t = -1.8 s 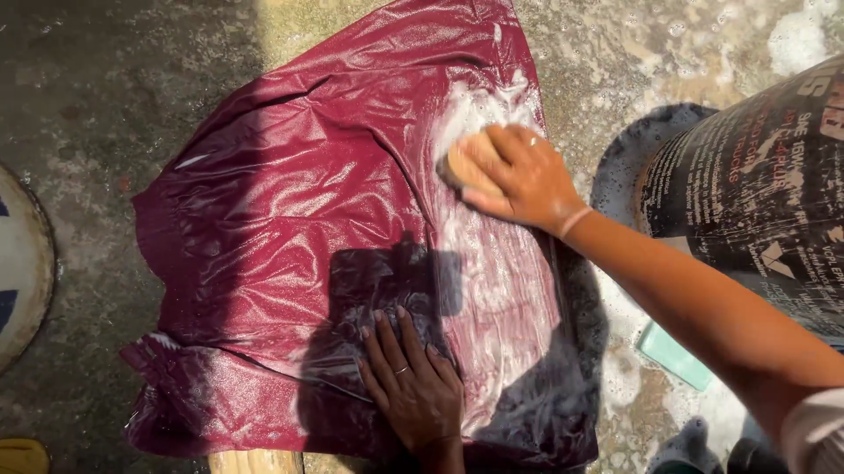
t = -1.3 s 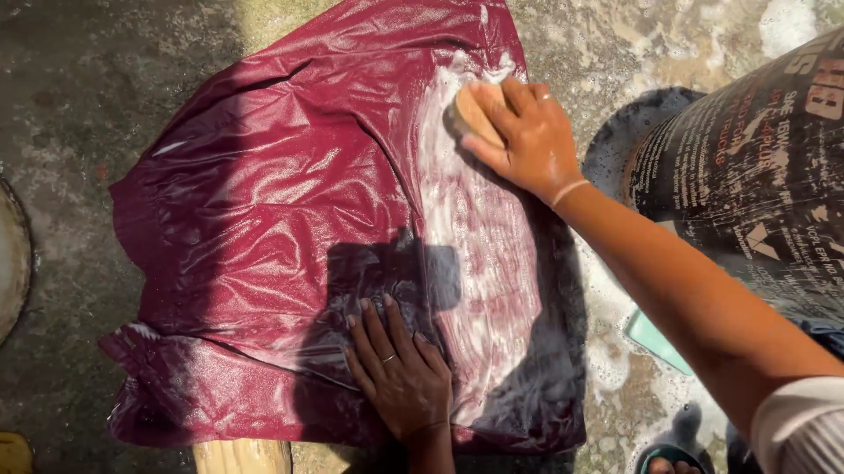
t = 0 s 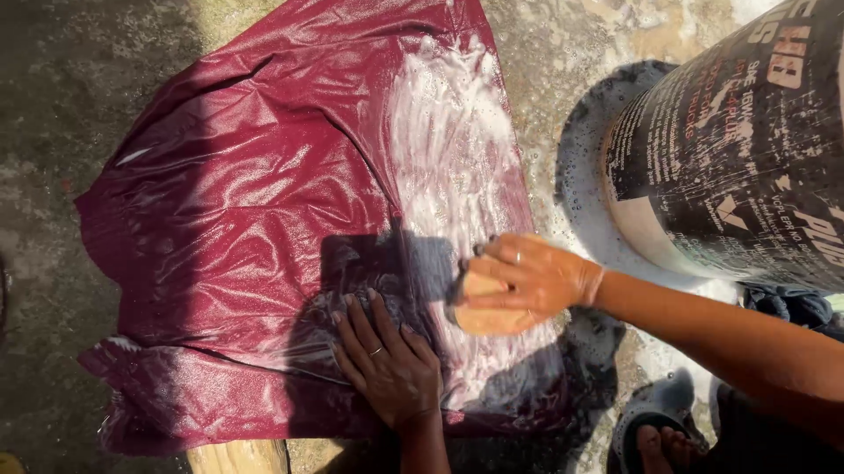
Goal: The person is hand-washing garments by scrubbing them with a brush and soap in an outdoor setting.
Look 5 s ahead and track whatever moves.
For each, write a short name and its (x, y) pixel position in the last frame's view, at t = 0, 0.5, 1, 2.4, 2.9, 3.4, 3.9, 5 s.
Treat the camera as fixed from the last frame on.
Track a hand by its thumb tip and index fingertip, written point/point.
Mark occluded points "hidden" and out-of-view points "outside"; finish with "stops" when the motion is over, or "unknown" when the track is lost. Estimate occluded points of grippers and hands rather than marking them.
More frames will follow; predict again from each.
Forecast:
maroon shorts: (323, 230) (323, 230) (323, 230) (142, 317) (86, 146) (327, 279) (344, 227) (313, 270)
oval wooden scrub brush: (498, 300) (436, 210) (448, 107) outside outside outside (735, 432) (436, 331)
right hand: (480, 307)/(453, 268) (441, 252)/(423, 207) (440, 176)/(438, 123) (470, 256)/(483, 184) outside (572, 422)/(558, 388) (576, 383)/(615, 311) (391, 289)/(410, 222)

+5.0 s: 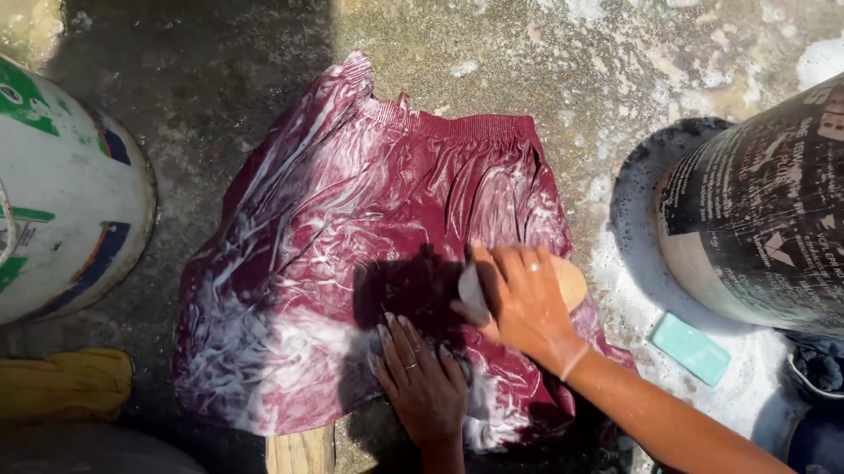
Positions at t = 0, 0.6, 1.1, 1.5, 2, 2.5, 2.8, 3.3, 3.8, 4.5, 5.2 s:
oval wooden scrub brush: (524, 286) (455, 260) (453, 182) (425, 230) (458, 157) (524, 143) (591, 386) (632, 423) (617, 429) (570, 450) (538, 309)
left hand: (442, 347)/(403, 320) (442, 346)/(413, 325) (450, 344)/(413, 317) (447, 347)/(417, 330) (449, 345)/(411, 322) (447, 348)/(411, 320) (445, 348)/(409, 320) (448, 350)/(413, 320) (443, 347)/(407, 317) stops
right hand: (464, 278)/(492, 222) (423, 284)/(427, 224) (410, 222)/(421, 168) (383, 269)/(393, 205) (404, 221)/(418, 163) (467, 195)/(493, 144) (516, 366)/(532, 308) (549, 390)/(572, 333) (540, 416)/(565, 362) (500, 418)/(525, 370) (475, 346)/(501, 297)

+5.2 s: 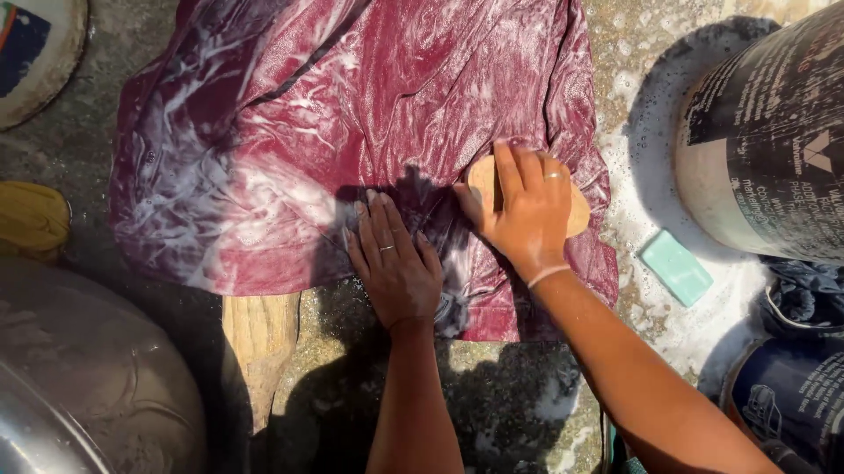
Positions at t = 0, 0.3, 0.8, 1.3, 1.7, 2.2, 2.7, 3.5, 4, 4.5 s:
maroon shorts: (367, 145) (367, 145) (367, 145) (367, 145) (367, 145) (367, 145) (391, 166) (407, 194) (457, 177) hidden
oval wooden scrub brush: (527, 198) (531, 351) (563, 281) (606, 189) (625, 260) (655, 178) stops
left hand: (414, 232)/(381, 195) (413, 228)/(379, 192) (414, 232)/(382, 195) (421, 234)/(388, 196) (424, 230)/(388, 193) (423, 216)/(388, 184) (401, 218)/(374, 183) (502, 178)/(461, 146) outside unknown
right hand: (455, 233)/(490, 183) (464, 340)/(486, 287) (501, 299)/(523, 247) (538, 206)/(576, 163) (586, 260)/(621, 213) outside (564, 252)/(531, 230) unknown

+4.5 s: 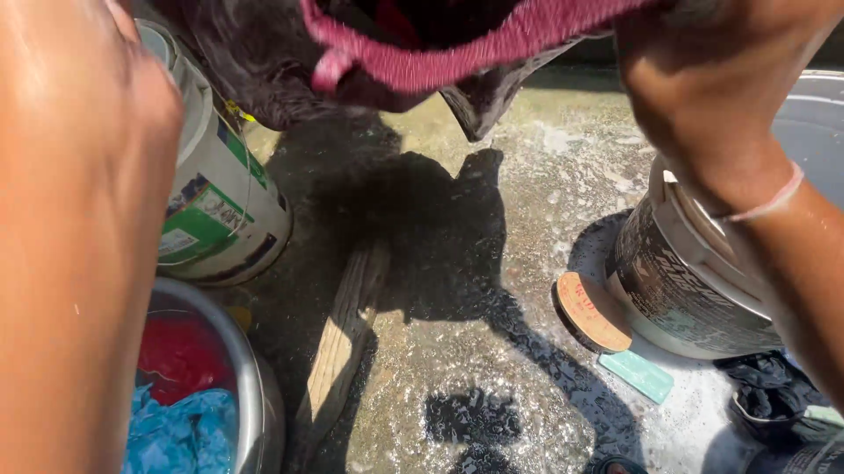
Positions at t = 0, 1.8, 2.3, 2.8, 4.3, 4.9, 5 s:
maroon shorts: (409, 53) (439, 278) stops
oval wooden scrub brush: (591, 312) hidden hidden (648, 228) (554, 272) (552, 264) (546, 346)
right hand: (651, 48)/(675, 61) (758, 284)/(750, 276) unknown

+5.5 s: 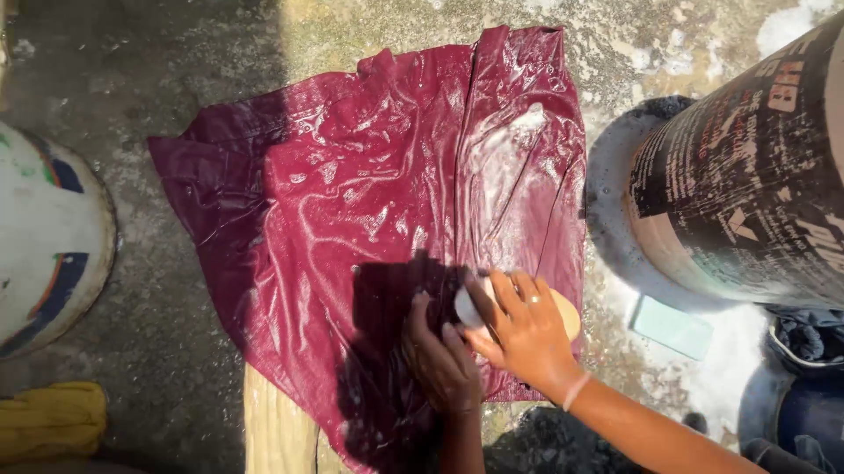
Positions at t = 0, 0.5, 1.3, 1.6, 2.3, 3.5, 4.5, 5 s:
oval wooden scrub brush: (517, 311) (490, 376) (466, 327) (473, 334) (468, 325) (557, 332) (561, 113) (571, 156)
weathered wooden plank: (280, 424) (280, 424) (259, 409) (254, 406) (154, 339) (140, 282) stops
left hand: (455, 322)/(421, 299) (372, 336)/(356, 305) (301, 438)/(204, 424) (302, 420)/(197, 433) (199, 328)/(113, 324) (537, 404)/(531, 379) (430, 302)/(398, 260) (426, 301)/(394, 262)
right hand: (461, 315)/(471, 265) (438, 368)/(426, 326) (410, 351)/(408, 303) (414, 358)/(416, 305) (416, 358)/(408, 301) (504, 346)/(518, 289) (509, 133)/(535, 89) (537, 185)/(561, 137)

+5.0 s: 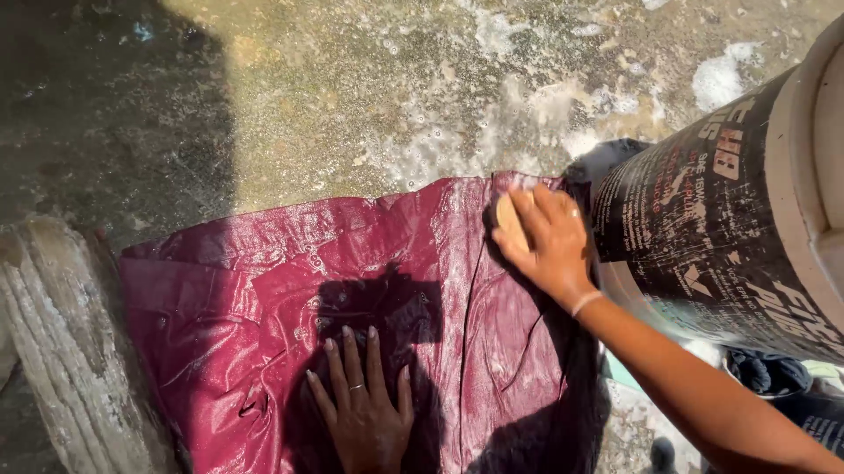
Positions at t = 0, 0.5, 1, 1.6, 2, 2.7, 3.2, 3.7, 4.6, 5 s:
maroon shorts: (369, 329) (369, 329) (369, 329) (408, 329) (403, 321) (430, 313) stops
oval wooden scrub brush: (530, 224) (505, 340) (488, 361) (496, 386) (468, 452) (395, 291) (397, 252) (383, 215) (375, 404) (373, 430)
left hand: (403, 373)/(369, 337) (400, 371)/(366, 334) (367, 348)/(338, 321) (313, 280)/(289, 261) (275, 272)/(221, 246) (308, 354)/(270, 320) (312, 354)/(276, 324) (314, 354)/(277, 323) (385, 402)/(348, 365) (405, 416)/(354, 365)
right hand: (502, 251)/(519, 207) (456, 343)/(467, 296) (442, 351)/(438, 300) (444, 405)/(442, 352) outside/(405, 448) (353, 316)/(338, 264) (368, 284)/(356, 256) (345, 272)/(332, 226) (429, 385)/(421, 356) (433, 350)/(444, 316)

